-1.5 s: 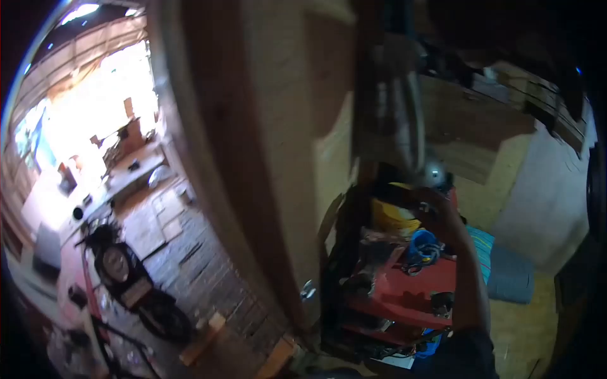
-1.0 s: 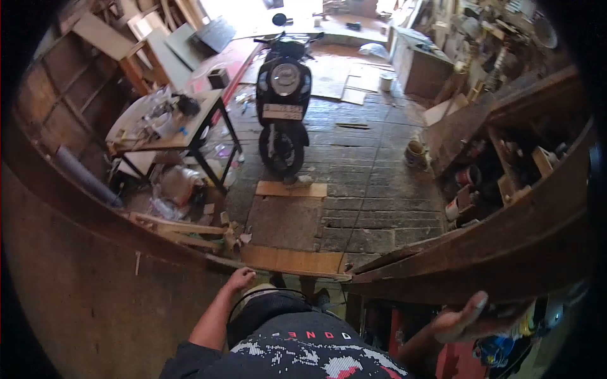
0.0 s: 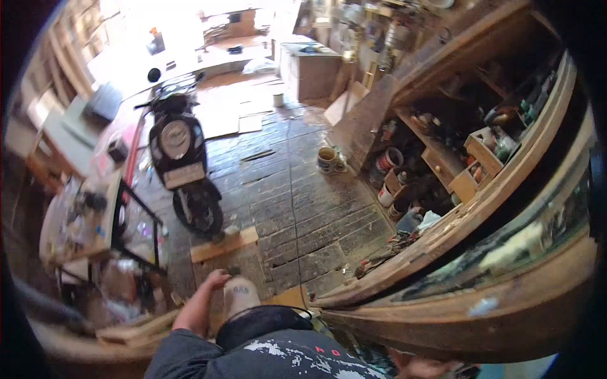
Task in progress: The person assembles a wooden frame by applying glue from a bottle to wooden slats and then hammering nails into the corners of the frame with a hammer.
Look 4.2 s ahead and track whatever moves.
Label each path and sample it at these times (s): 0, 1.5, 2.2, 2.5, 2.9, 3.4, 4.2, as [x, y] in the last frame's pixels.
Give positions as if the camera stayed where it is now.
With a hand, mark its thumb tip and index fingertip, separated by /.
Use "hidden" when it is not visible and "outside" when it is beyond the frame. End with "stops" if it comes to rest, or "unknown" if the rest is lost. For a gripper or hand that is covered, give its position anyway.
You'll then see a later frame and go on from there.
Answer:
left hand: [230, 277]/[228, 276] [254, 146]/[262, 144] [248, 71]/[246, 80] [237, 69]/[236, 76] [225, 70]/[229, 73] [217, 57]/[216, 59] [196, 62]/[197, 63]
right hand: [436, 302]/[455, 292] [307, 156]/[307, 159] [269, 76]/[271, 80] [260, 65]/[261, 67] [241, 54]/[242, 55] [236, 46]/[236, 48] [201, 47]/[202, 48]

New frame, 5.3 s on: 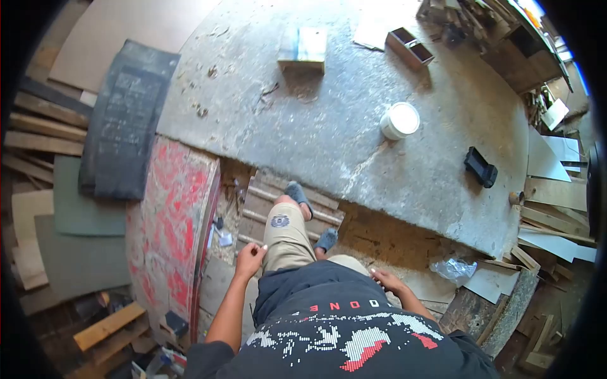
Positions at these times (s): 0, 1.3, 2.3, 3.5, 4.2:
left hand: [265, 249]/[259, 254] [535, 102]/[528, 98] unknown
right hand: [372, 271]/[372, 280] [561, 187]/[555, 188] [556, 84]/[555, 87] unknown

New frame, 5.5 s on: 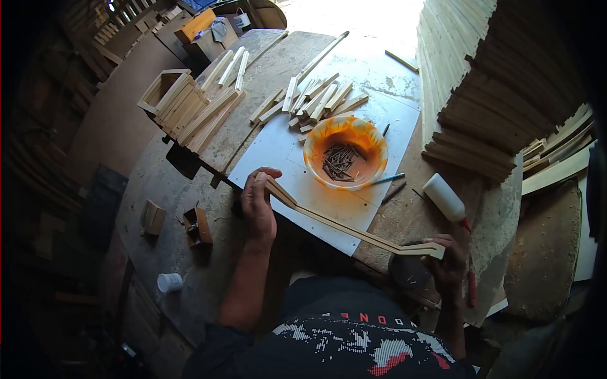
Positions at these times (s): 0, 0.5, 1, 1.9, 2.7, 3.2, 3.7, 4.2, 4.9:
three-sided wooden frame: [343, 228] [205, 146] [207, 133] [201, 130] [204, 115] [193, 125] [207, 113] [272, 152] [322, 159]
long wooden slat: [207, 115] [207, 115] [208, 116] [179, 90] [273, 147] [272, 154] [263, 146] [304, 169] [315, 165]
left hand: [261, 176]/[273, 171] [209, 135]/[224, 135] [209, 129]/[199, 120] [159, 87]/[174, 85] [272, 149]/[284, 148] [273, 158]/[285, 155] [195, 120]/[203, 115] [236, 132]/[241, 141] [373, 198]/[371, 183]
right hand: [420, 260]/[429, 243] [335, 205]/[342, 192] [330, 198]/[339, 186] [326, 187]/[345, 168] [325, 187]/[351, 166] [327, 186]/[342, 171] [325, 191]/[340, 178] [358, 198]/[366, 187] [378, 210]/[383, 193]

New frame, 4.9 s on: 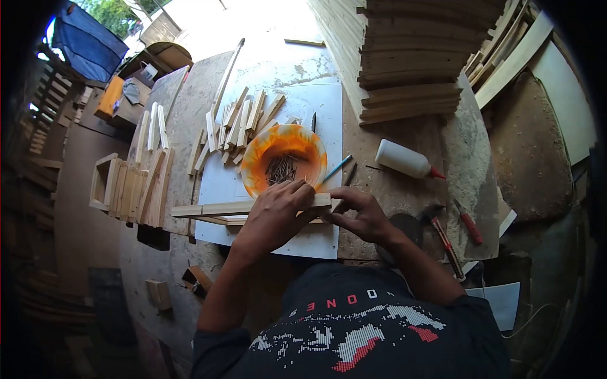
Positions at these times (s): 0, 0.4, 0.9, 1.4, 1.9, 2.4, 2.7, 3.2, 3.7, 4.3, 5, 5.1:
three-sided wooden frame: [232, 223] [225, 222] [279, 220] [231, 228] [238, 230] [231, 230] [229, 230] [219, 211] [237, 204] [249, 200] [228, 207] [227, 208]
long wooden slat: [249, 207] [243, 208] [216, 210] [243, 220] [250, 222] [242, 222] [240, 221] [232, 220] [232, 219] stops
metal nail: hidden hidden hidden hidden hidden hidden hidden hidden hidden hidden [362, 169] [349, 176]
left hand: [317, 213]/[308, 199] [316, 213]/[303, 201] [282, 213]/[264, 200] [315, 226]/[305, 212] [316, 233]/[310, 216] [308, 232]/[296, 220] [311, 234]/[298, 221] [304, 230]/[293, 221] [301, 227]/[294, 217] [298, 229]/[295, 219] [299, 224]/[295, 216] [299, 224]/[294, 214]
right hand: [330, 219]/[328, 199] [408, 250]/[421, 230] [405, 249]/[419, 229] [404, 250]/[419, 231] [334, 238]/[341, 203] [325, 233]/[322, 219] [328, 232]/[321, 221] [320, 196]/[316, 187] [291, 175]/[290, 174] [345, 149]/[348, 154] [367, 175]/[369, 173] [358, 180]/[358, 175]

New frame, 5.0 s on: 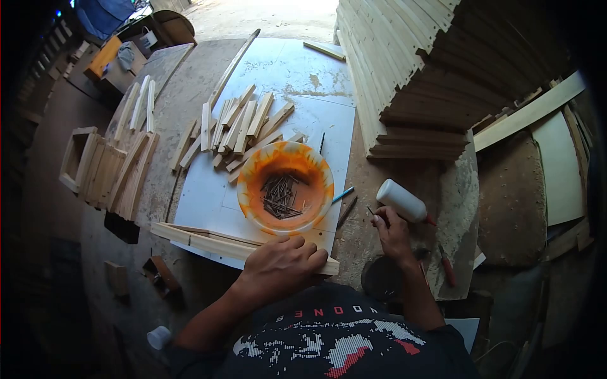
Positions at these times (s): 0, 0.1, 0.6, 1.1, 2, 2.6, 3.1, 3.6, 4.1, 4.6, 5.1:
three-sided wooden frame: [232, 239] [231, 240] hidden hidden hidden [225, 257] [227, 262] [247, 278] [360, 311] [423, 320] [423, 321]
long wooden slat: [242, 251] [241, 251] [237, 248] [239, 250] [238, 251] [240, 255] [256, 263] [290, 278] [409, 303] [403, 324] [409, 334]
metal nail: [371, 211] [362, 221] [344, 264] [340, 267] hidden hidden hidden hidden hidden hidden hidden
left hand: [312, 270]/[309, 261] [313, 269]/[309, 259] [318, 275]/[308, 260] [318, 275]/[308, 260] [319, 276]/[309, 261] [323, 276]/[314, 260] [330, 277]/[331, 254] [358, 285]/[355, 265] [449, 302]/[447, 285] [442, 303]/[441, 290] [441, 310]/[438, 296]
right hand: [375, 218]/[376, 216] [372, 228]/[372, 222] [356, 273]/[356, 263] [344, 271]/[348, 262] [336, 278]/[339, 271] [320, 273]/[322, 257] [324, 268]/[324, 259] [351, 274]/[353, 265] [422, 291]/[420, 282] [429, 301]/[456, 290] [425, 302]/[452, 296]

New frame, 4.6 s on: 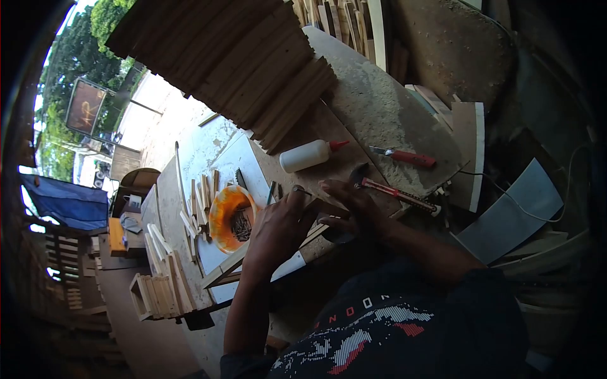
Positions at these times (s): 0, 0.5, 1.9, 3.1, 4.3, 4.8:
three-sided wooden frame: [308, 239] [316, 238] [240, 284] [245, 279] stops
claw hammer with red handle: [392, 192] [392, 192] [379, 186] [335, 109] [415, 68] [471, 70]
right hand: [325, 216]/[324, 188] [326, 219]/[321, 197] [388, 198]/[391, 186] [366, 169]/[303, 113] [399, 138]/[363, 69] [411, 130]/[375, 36]

